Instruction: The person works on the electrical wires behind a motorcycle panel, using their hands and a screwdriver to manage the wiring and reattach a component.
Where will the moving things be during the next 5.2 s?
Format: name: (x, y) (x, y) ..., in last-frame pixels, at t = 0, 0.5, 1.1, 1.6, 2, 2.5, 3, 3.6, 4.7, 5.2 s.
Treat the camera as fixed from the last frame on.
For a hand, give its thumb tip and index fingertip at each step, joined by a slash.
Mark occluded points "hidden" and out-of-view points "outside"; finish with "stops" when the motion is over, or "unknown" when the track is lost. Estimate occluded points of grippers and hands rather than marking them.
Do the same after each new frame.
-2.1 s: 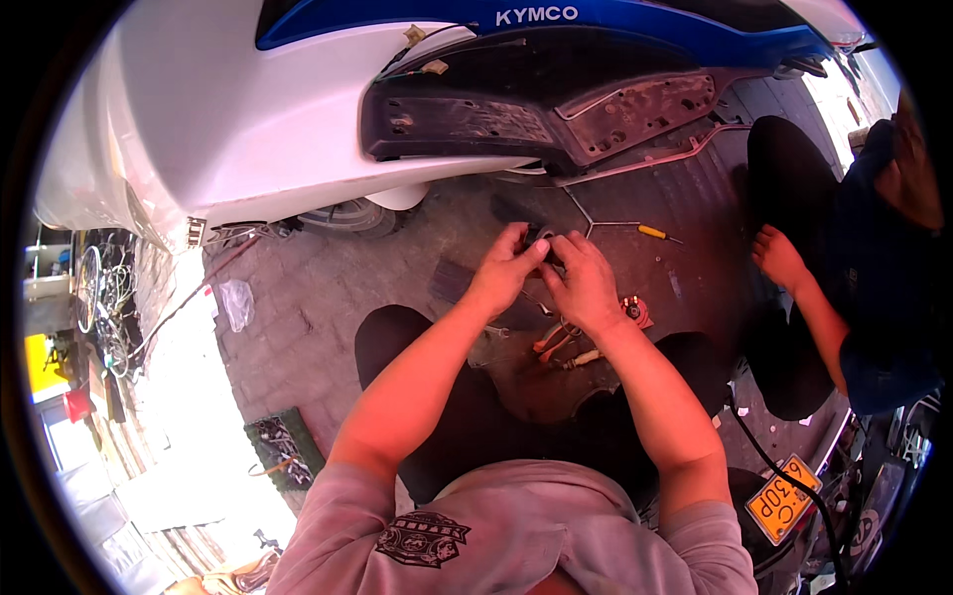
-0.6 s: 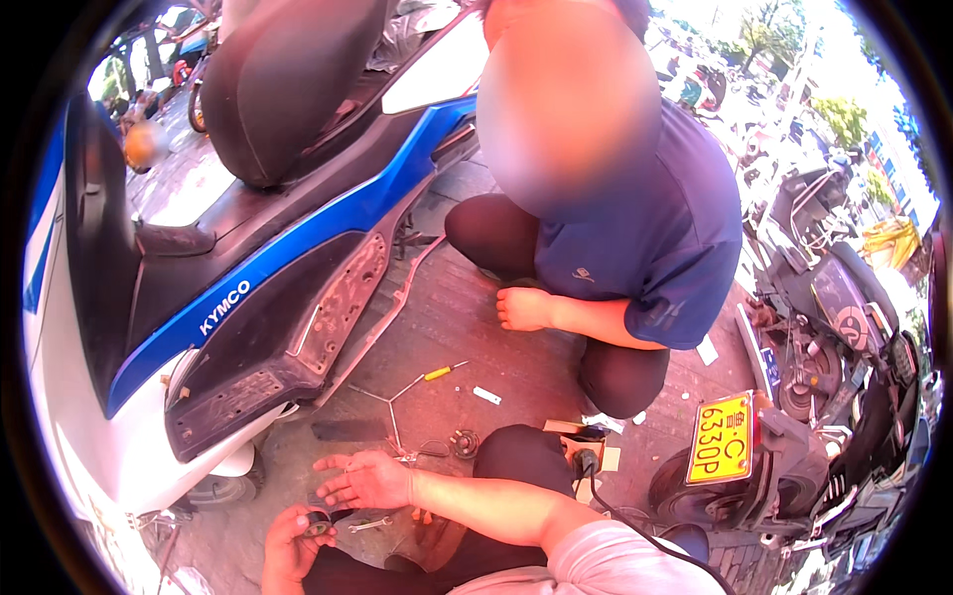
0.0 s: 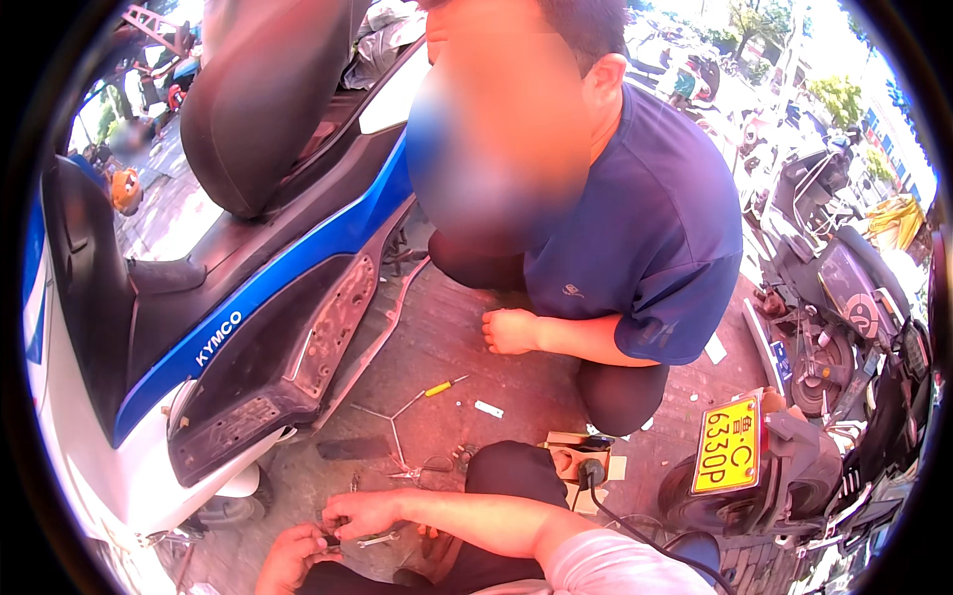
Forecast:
roll of black electrical tape: (328, 540) (336, 533) (364, 522) (396, 521) (396, 521) (396, 521) (396, 521) (396, 521) hidden hidden
short piece of black wire: hidden (345, 534) (355, 490) (342, 480) (330, 517) (322, 514) (285, 496) (241, 474) (185, 417) (187, 421)
left hand: (317, 541)/(320, 545) (342, 543)/(334, 554) (369, 519)/(359, 516) (337, 483)/(344, 479) (329, 523)/(331, 523) (313, 510)/(323, 515) (275, 492)/(281, 497) (216, 461)/(225, 461) (178, 429)/(172, 415) (180, 433)/(173, 418)
right hand: (343, 541)/(335, 531) (351, 545)/(351, 537) (343, 485)/(346, 489) (342, 477)/(353, 478) (334, 520)/(341, 513) (328, 519)/(328, 516) (289, 498)/(286, 494) (255, 474)/(255, 471) (189, 420)/(193, 409) (188, 422)/(188, 418)

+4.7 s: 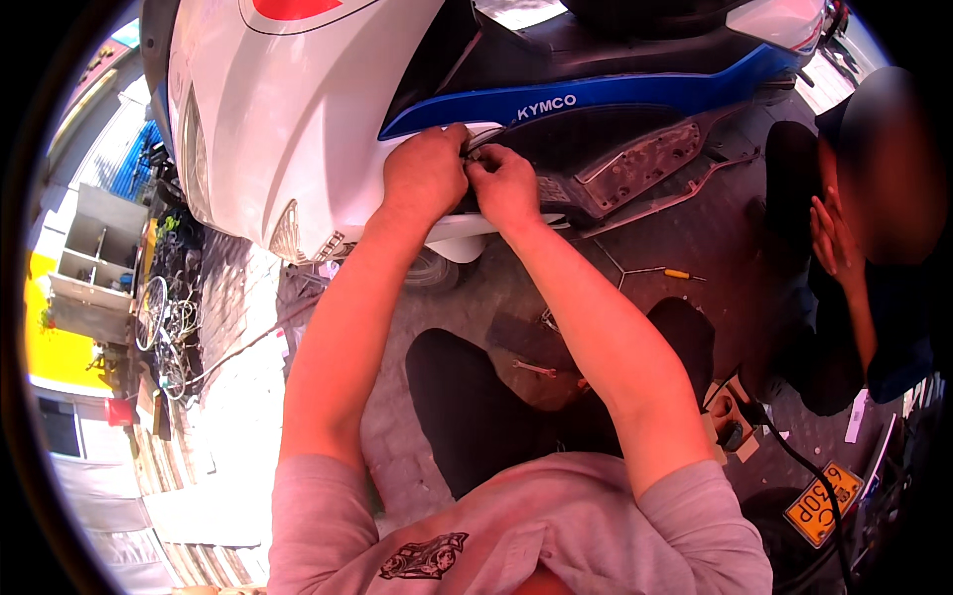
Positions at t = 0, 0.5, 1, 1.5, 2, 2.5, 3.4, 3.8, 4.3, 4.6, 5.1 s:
right hand: (469, 162)/(475, 156) (468, 163)/(466, 161) (466, 166)/(474, 174) (488, 152)/(476, 153) (475, 169)/(474, 161) (470, 175)/(472, 167) (474, 162)/(481, 141) (463, 178)/(482, 148) (479, 162)/(472, 150) (483, 156)/(474, 146) (501, 153)/(493, 131)

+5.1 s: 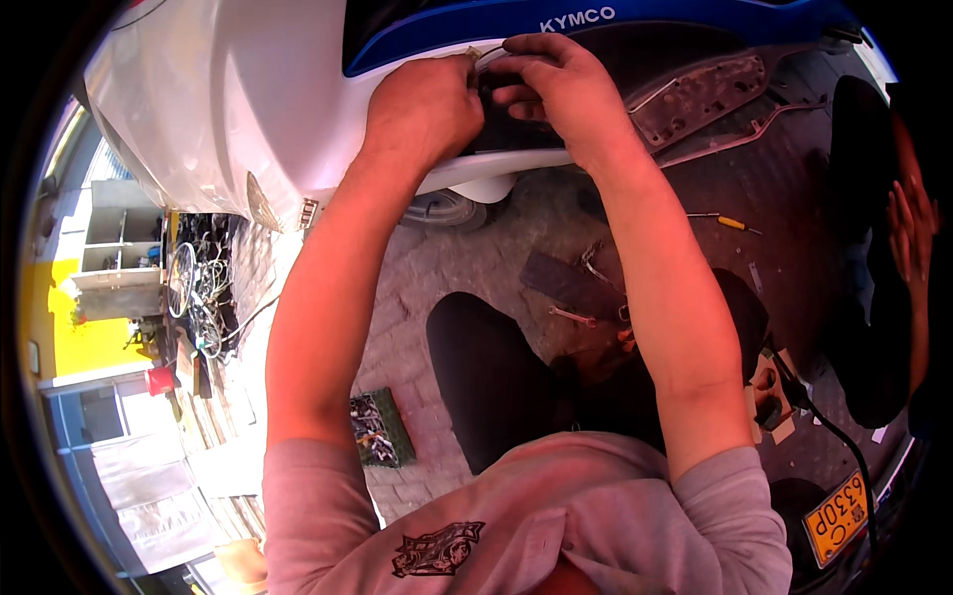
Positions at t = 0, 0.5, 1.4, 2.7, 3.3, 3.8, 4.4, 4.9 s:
left hand: (467, 94)/(459, 84) (465, 101)/(465, 83) (479, 98)/(485, 81) (455, 103)/(459, 87) (455, 101)/(455, 81) (455, 102)/(453, 76) (460, 76)/(460, 66) (454, 93)/(458, 80)
right hand: (520, 75)/(508, 48) (494, 103)/(487, 87) (493, 98)/(486, 87) (492, 92)/(487, 83) (478, 79)/(473, 80) (482, 79)/(471, 86) (479, 93)/(472, 84) (487, 94)/(487, 87)

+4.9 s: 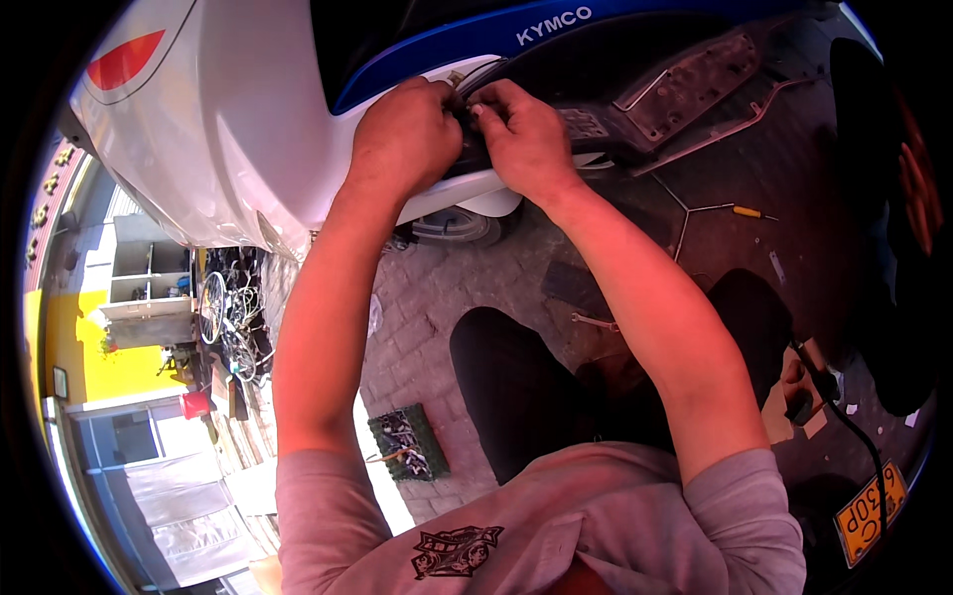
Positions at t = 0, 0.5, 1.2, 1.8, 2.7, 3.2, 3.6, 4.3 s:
blue round stool with metal legs: hidden hidden hidden (751, 564) (734, 560) (634, 544) (571, 524) (617, 461)
black scooter wire with beige connectors: (460, 89) (453, 84) (465, 78) (438, 95) (453, 87) stops
left hand: (444, 114)/(448, 101) (450, 122)/(443, 104) (445, 104)/(447, 85) (420, 99)/(416, 86) (545, 314)/(549, 303) (508, 378)/(526, 370) (486, 403)/(507, 396) (505, 409)/(512, 406)
right hand: (478, 111)/(478, 103) (475, 99)/(474, 90) (476, 86)/(472, 83) (443, 113)/(442, 110) (759, 502)/(759, 488) (705, 582)/(704, 569) (677, 570)/(680, 567) (755, 478)/(743, 490)

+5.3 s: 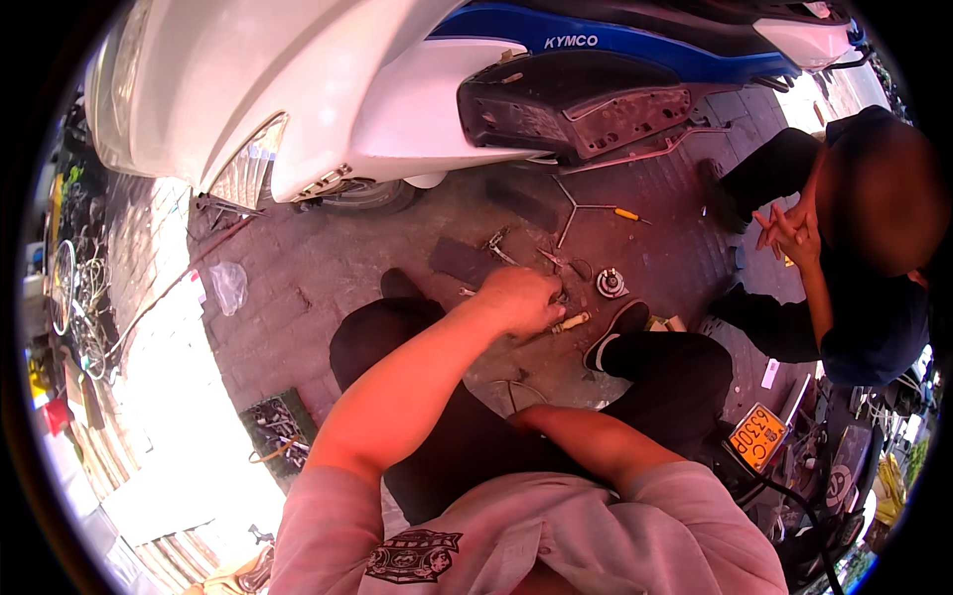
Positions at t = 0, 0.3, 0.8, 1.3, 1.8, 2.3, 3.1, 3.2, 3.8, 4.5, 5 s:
roll of black electrical tape: (527, 286) (527, 286) (527, 286) (525, 287) (523, 287) (522, 262) (516, 164) (511, 161) (527, 167) (515, 193) (508, 213)
blue round stool with metal legs: (517, 405) (518, 399) (521, 389) (523, 378) stops
left hand: (559, 308)/(543, 296) (493, 236)/(479, 230) (492, 245)/(478, 235) (510, 246)/(497, 234) (524, 259)/(513, 244) (499, 257)/(485, 248) (523, 182)/(516, 158) (513, 176)/(512, 154) (527, 178)/(527, 158) (527, 212)/(514, 193) (497, 171)/(521, 203)
right hand: (513, 450)/(508, 445) (521, 391)/(516, 385) (529, 357)/(524, 344) (523, 319)/(524, 309) (516, 306)/(517, 296) (515, 278)/(512, 276) (562, 176)/(564, 153) (563, 161)/(558, 132) (551, 174)/(551, 151) (543, 198)/(552, 192) (562, 178)/(546, 151)

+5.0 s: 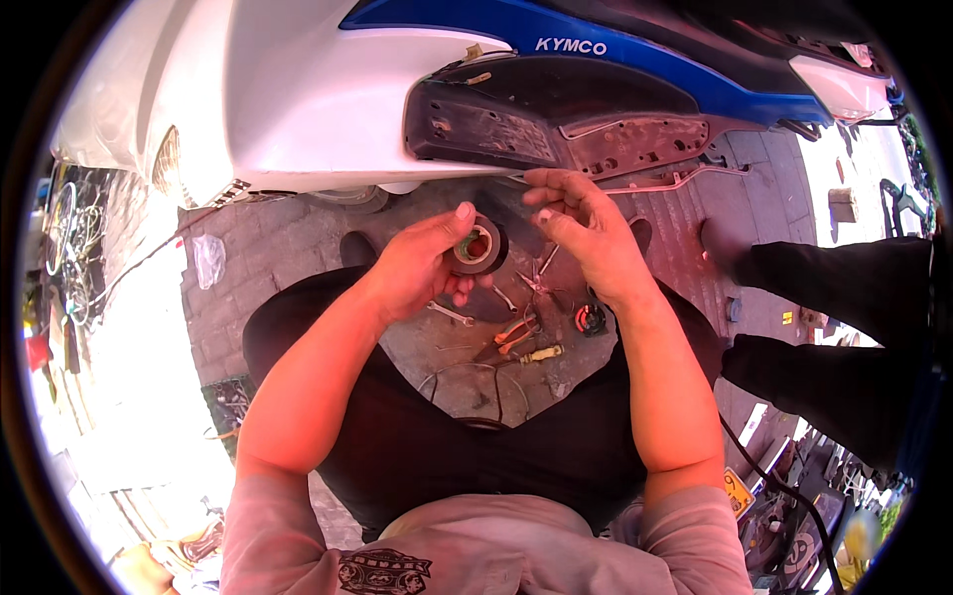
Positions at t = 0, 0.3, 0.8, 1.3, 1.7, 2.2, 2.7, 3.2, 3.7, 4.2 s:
roll of black electrical tape: (475, 245) (472, 240) (486, 230) (487, 253) (461, 250) (465, 260) (463, 275) (451, 262) hidden hidden
strip of black tape: hidden hidden hidden (526, 211) (510, 233) (508, 219) hidden hidden hidden hidden
left hand: (464, 197)/(491, 237) (463, 193)/(490, 240) (512, 242)/(498, 225) (487, 266)/(475, 282) (434, 235)/(469, 237) (457, 257)/(467, 260) (448, 270)/(444, 285) (458, 268)/(449, 264) (562, 240)/(564, 218) (600, 156)/(600, 134)
right hand: (540, 217)/(531, 180) (509, 247)/(499, 215) (516, 214)/(522, 207) (558, 174)/(552, 186) (552, 209)/(545, 216) (526, 234)/(514, 218) (475, 286)/(475, 270) (469, 278)/(470, 271) (578, 283)/(578, 277) (680, 146)/(662, 148)

